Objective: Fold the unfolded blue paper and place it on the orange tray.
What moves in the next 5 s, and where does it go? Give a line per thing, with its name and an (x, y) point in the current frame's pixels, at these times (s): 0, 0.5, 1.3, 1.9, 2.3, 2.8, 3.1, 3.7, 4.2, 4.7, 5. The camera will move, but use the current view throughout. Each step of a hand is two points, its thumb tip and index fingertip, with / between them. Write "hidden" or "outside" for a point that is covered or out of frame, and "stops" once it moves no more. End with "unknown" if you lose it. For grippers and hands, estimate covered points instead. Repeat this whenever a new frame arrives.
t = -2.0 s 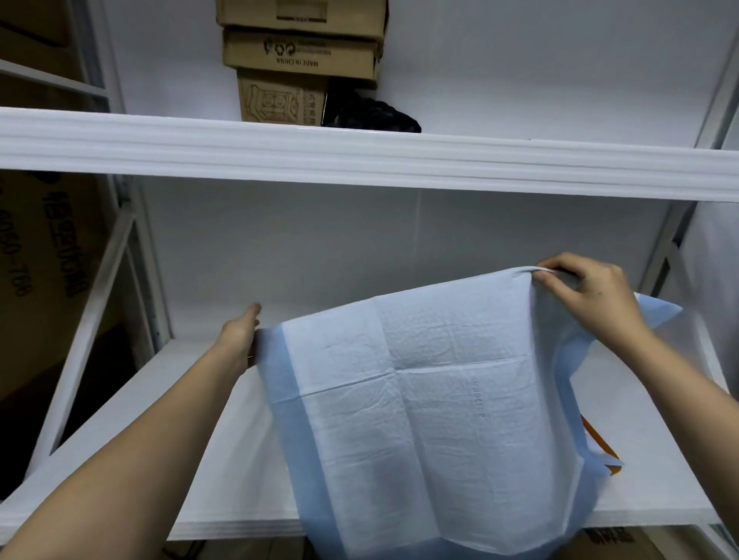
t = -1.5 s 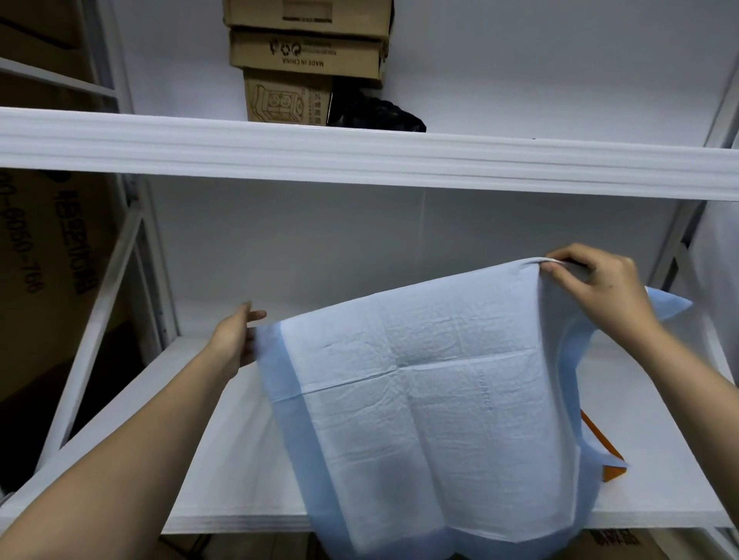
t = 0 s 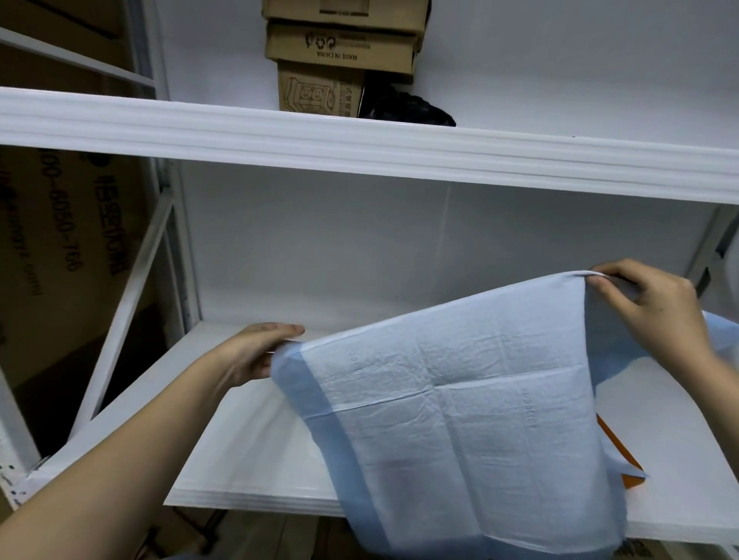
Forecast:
light blue paper pad with darker blue border: (471, 420) (470, 449) (488, 460) (477, 448) (489, 428) (465, 393) (460, 390) (470, 393) (482, 394) (480, 391) (462, 374)
left hand: (305, 332)/(305, 336) (277, 381)/(290, 386) (268, 382)/(293, 379) (275, 389)/(295, 380) (278, 369)/(290, 361) (266, 334)/(273, 323) (258, 322)/(247, 327) (246, 333)/(252, 343) (309, 350)/(291, 351) (308, 316)/(302, 311) (286, 268)/(289, 255)
right hand: (594, 278)/(593, 276) (598, 304)/(596, 300) (625, 312)/(613, 305) (613, 298)/(608, 292) (594, 263)/(597, 263) (571, 236)/(569, 238) (571, 238)/(568, 240) (574, 240)/(569, 239) (576, 241)/(571, 241) (586, 240)/(582, 240) (588, 231)/(585, 234)

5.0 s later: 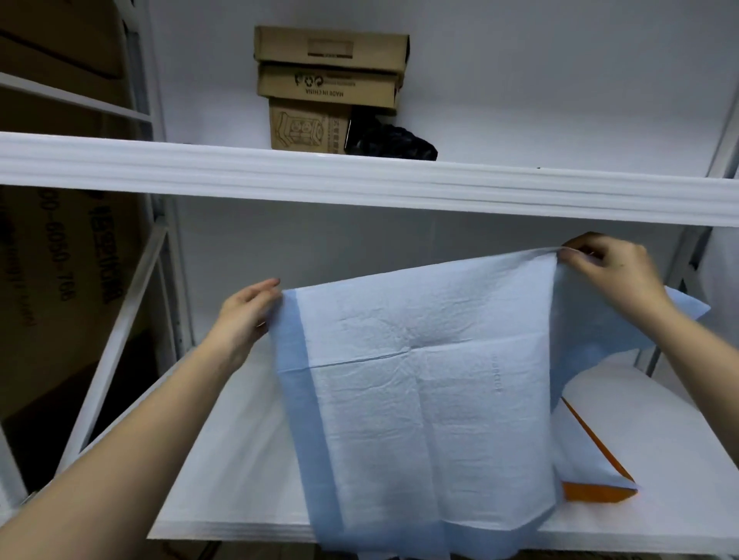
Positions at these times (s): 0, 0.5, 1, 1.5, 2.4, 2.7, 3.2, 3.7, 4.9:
light blue paper pad with darker blue border: (450, 390) (442, 382) (426, 404) (392, 420) (448, 444) (463, 439) (486, 444) (445, 447) (443, 422)
left hand: (278, 293)/(282, 280) (231, 268)/(236, 266) (196, 254)/(193, 264) (208, 285)/(199, 288) (439, 315)/(419, 324) (378, 345)/(358, 355) (379, 397)/(374, 367) (314, 325)/(318, 330) (270, 279)/(288, 255)
right hand: (560, 251)/(558, 253) (558, 245)/(556, 255) (541, 262)/(541, 272) (483, 287)/(493, 290) (468, 297)/(494, 304) (497, 282)/(520, 292) (502, 279)/(525, 290) (523, 317)/(528, 309) (681, 291)/(660, 271)

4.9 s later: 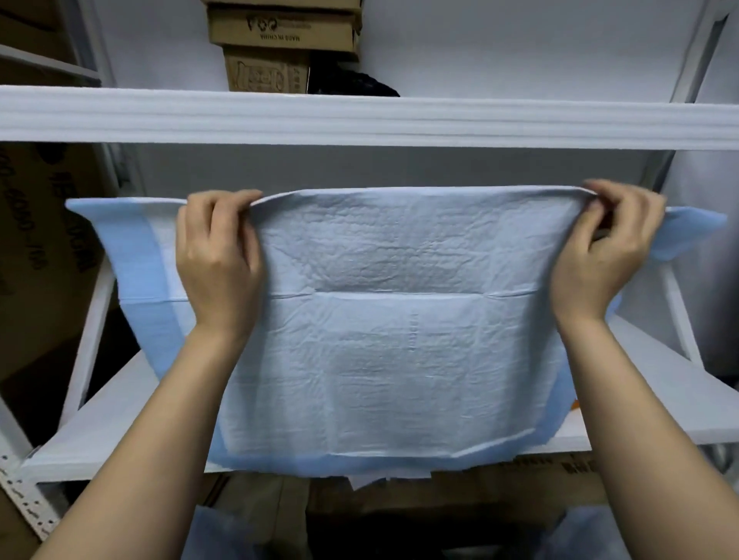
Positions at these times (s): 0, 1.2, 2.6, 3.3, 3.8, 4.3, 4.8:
light blue paper pad with darker blue border: (398, 335) (385, 362) (383, 370) (381, 372) stops
left hand: (230, 216)/(246, 193) (311, 307)/(305, 313) (295, 391)/(282, 374) (220, 447)/(238, 435) (222, 428)/(228, 435) (220, 425)/(231, 428) (221, 408)/(228, 424)
right hand: (604, 205)/(588, 189) (452, 297)/(443, 296) (413, 379)/(423, 356) (282, 457)/(272, 414) (263, 426)/(268, 417) (272, 452)/(266, 431) (298, 426)/(284, 412)

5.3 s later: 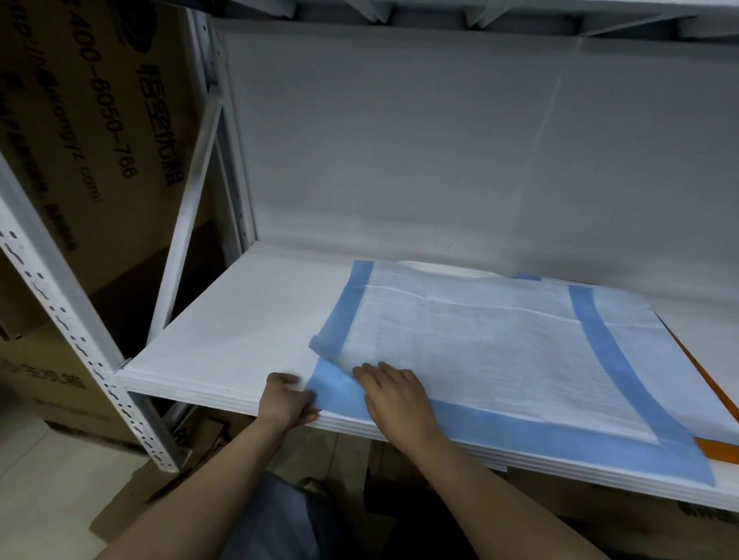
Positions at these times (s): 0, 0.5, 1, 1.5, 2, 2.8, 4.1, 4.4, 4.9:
light blue paper pad with darker blue border: (483, 358) (482, 356) (479, 354) (483, 350) (493, 354) (495, 370) (483, 353) (476, 352) (490, 355)
left hand: (314, 395)/(297, 383) (304, 380)/(314, 393) (308, 393)/(299, 392) (303, 393)/(296, 381) (345, 388)/(338, 361) (605, 478)/(617, 426) (582, 447)/(593, 381) (565, 461)/(575, 426) (597, 421)/(595, 396)
right hand: (372, 400)/(361, 381) (407, 408)/(391, 384) (421, 422)/(404, 395) (548, 438)/(520, 407) (625, 478)/(603, 426) (729, 478)/outside (670, 393)/(681, 388) (709, 403)/(716, 406) outside/(720, 390)

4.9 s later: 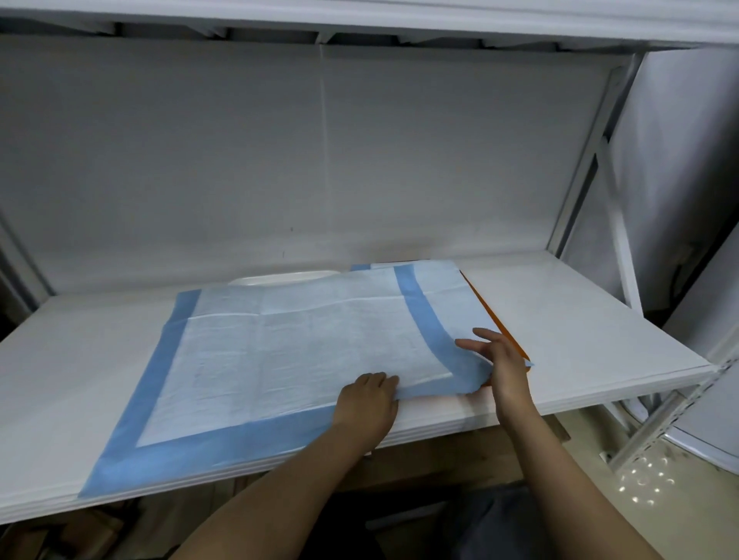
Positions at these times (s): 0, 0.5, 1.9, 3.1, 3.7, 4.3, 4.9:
light blue paper pad with darker blue border: (291, 358) (292, 359) (229, 360) (201, 375) (185, 374) (201, 375) (231, 389)
left hand: (394, 388)/(396, 364) (393, 398)/(395, 391) (252, 420)/(267, 412) (112, 403)/(114, 397) (182, 457)/(200, 397) (249, 456)/(253, 404) (145, 441)/(129, 431)
right hand: (481, 338)/(467, 332) (520, 385)/(515, 381) (214, 329)/(209, 350) (228, 397)/(253, 374) (260, 357)/(256, 372) (274, 399)/(277, 404) (302, 417)/(322, 410)

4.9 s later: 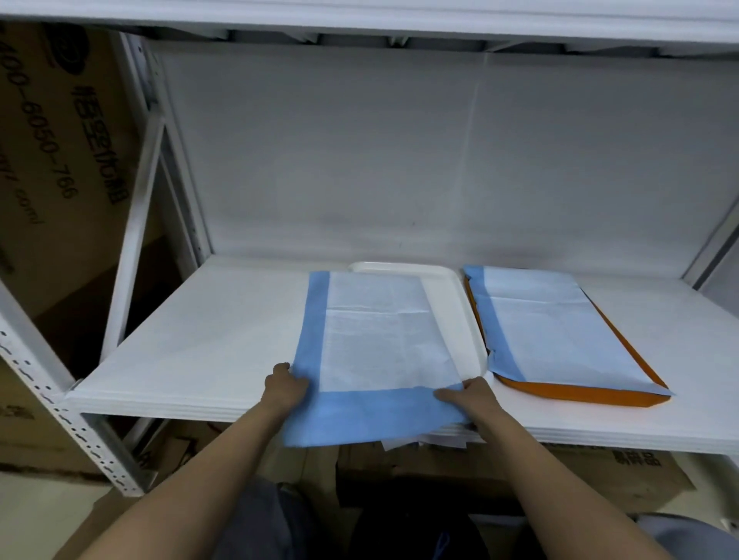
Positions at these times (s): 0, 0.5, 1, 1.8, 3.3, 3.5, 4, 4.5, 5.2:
light blue paper pad with darker blue border: (372, 352) (378, 365) (378, 372) (385, 334) (372, 349) (369, 348) (353, 346) (417, 354) (424, 352)
left hand: (302, 380)/(286, 370) (317, 392)/(302, 392) (330, 332)/(323, 337) (322, 262)/(330, 264) (297, 216)/(292, 249) (297, 214)/(288, 249) (303, 212)/(296, 237) (344, 226)/(346, 211) (333, 267)/(326, 277)
right hand: (435, 390)/(449, 389) (441, 395)/(449, 407) (427, 329)/(432, 338) (448, 249)/(435, 252) (464, 252)/(454, 245) (467, 256)/(448, 249) (459, 274)/(459, 278) (448, 234)/(450, 240) (465, 223)/(466, 228)

